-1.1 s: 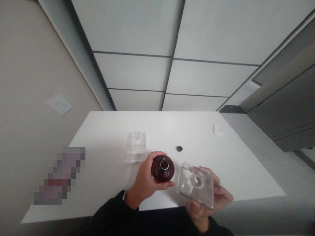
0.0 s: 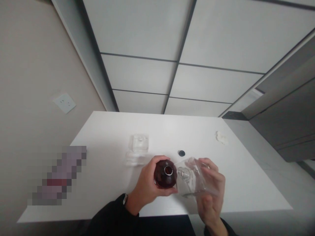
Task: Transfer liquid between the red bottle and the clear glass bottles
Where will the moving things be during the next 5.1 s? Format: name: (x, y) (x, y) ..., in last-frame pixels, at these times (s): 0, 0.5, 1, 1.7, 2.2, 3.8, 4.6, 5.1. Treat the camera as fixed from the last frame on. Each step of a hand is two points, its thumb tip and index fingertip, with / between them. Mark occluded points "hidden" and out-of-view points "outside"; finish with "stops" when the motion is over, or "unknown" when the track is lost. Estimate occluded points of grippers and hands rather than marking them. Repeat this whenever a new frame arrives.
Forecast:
square clear glass bottle: (195, 178) (194, 174) (190, 172) (186, 171) (181, 172) (166, 176) stops
left hand: (178, 193)/(167, 161) (179, 194)/(168, 160) (180, 194)/(168, 160) (179, 193)/(168, 159) (178, 190)/(166, 160) (172, 185)/(166, 162) (171, 181)/(166, 166) (173, 183)/(167, 165)
right hand: (208, 192)/(201, 170) (201, 186)/(203, 170) (189, 189)/(188, 169) (183, 192)/(180, 172) (172, 191)/(173, 173) (162, 186)/(160, 175) stops

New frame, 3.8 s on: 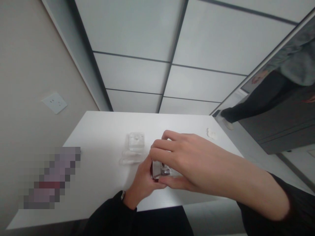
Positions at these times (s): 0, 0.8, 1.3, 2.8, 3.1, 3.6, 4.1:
square clear glass bottle: (161, 168) (161, 168) (162, 169) (184, 176) (172, 144) (160, 143) (160, 143)
left hand: (168, 179)/(162, 158) (167, 176)/(161, 162) (169, 177)/(162, 161) (170, 182)/(160, 155) (169, 181)/(159, 155) (158, 193)/(141, 144) (137, 149)/(132, 132)
right hand: (158, 178)/(156, 168) (158, 177)/(157, 168) (157, 179)/(156, 168) (184, 188)/(194, 165) (171, 152)/(177, 135) (189, 147)/(188, 141) (265, 163)/(244, 176)

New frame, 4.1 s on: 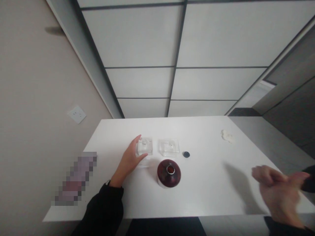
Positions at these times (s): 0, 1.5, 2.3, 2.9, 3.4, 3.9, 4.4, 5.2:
square clear glass bottle: (145, 146) (201, 204) (196, 177) (196, 173) (197, 173) (197, 173) (197, 174) (199, 175)
left hand: (146, 153)/(141, 136) (172, 191)/(162, 161) stops
right hand: (298, 172)/(272, 186) (196, 220)/(211, 190) (198, 189)/(201, 165) (199, 185)/(195, 159) (199, 184)/(193, 158) (201, 184)/(193, 158) stops

